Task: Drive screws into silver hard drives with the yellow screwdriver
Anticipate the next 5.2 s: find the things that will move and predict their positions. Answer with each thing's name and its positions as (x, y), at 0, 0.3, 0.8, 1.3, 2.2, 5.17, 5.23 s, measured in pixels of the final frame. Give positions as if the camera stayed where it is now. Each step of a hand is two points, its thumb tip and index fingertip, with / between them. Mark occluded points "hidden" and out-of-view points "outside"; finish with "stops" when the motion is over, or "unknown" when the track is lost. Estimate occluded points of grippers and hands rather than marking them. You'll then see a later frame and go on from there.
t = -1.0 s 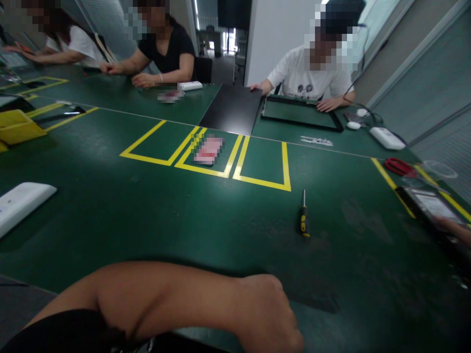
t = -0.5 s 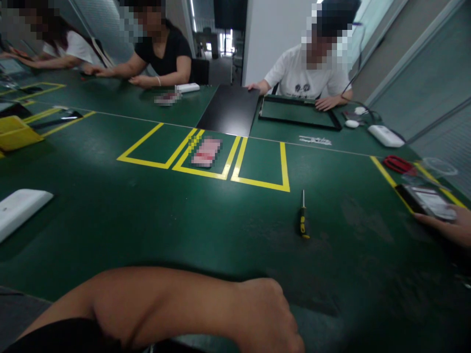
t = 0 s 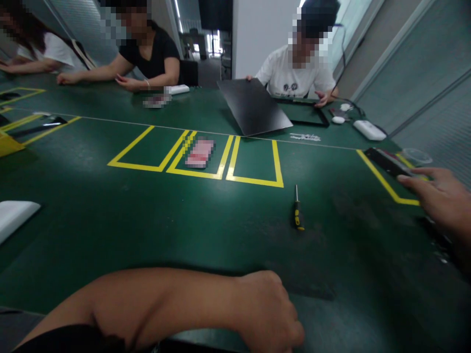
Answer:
silver hard drive: hidden (316, 196) (278, 220) (263, 233) (255, 232) stops
left hand: outside/(280, 336) outside/(279, 334) (289, 324)/(281, 312) (255, 250)/(260, 224) (259, 265)/(259, 224) stops

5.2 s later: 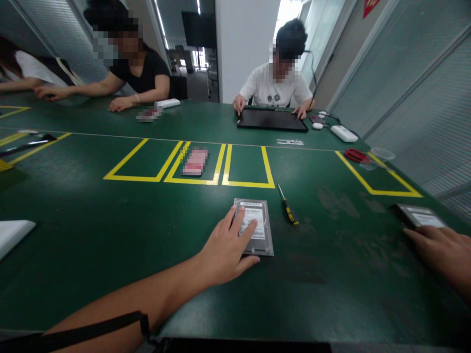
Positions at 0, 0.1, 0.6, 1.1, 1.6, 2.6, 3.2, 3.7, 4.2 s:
small screw: hidden hidden hidden hidden (263, 204) (253, 214) (249, 219) (243, 213) (236, 202)

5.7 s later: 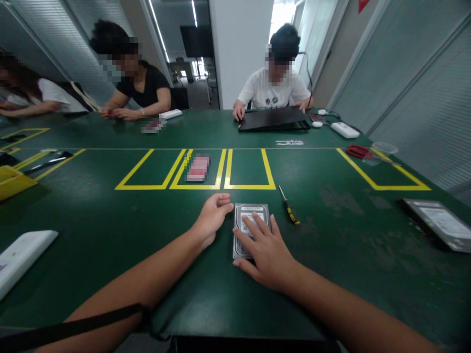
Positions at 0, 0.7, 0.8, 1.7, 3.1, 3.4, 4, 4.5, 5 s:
yellow and black screwdriver: (288, 208) (288, 208) (287, 207) (246, 175) (244, 181) (243, 180) stops
left hand: (231, 204)/(230, 197) (238, 212)/(237, 207) stops
right hand: (235, 263)/(234, 231) (288, 216)/(298, 217) (291, 213)/(298, 215) (244, 168)/(248, 169) (242, 175)/(246, 177) (240, 178)/(241, 167) (241, 173)/(244, 172) (241, 174)/(242, 172) (245, 174)/(242, 170)

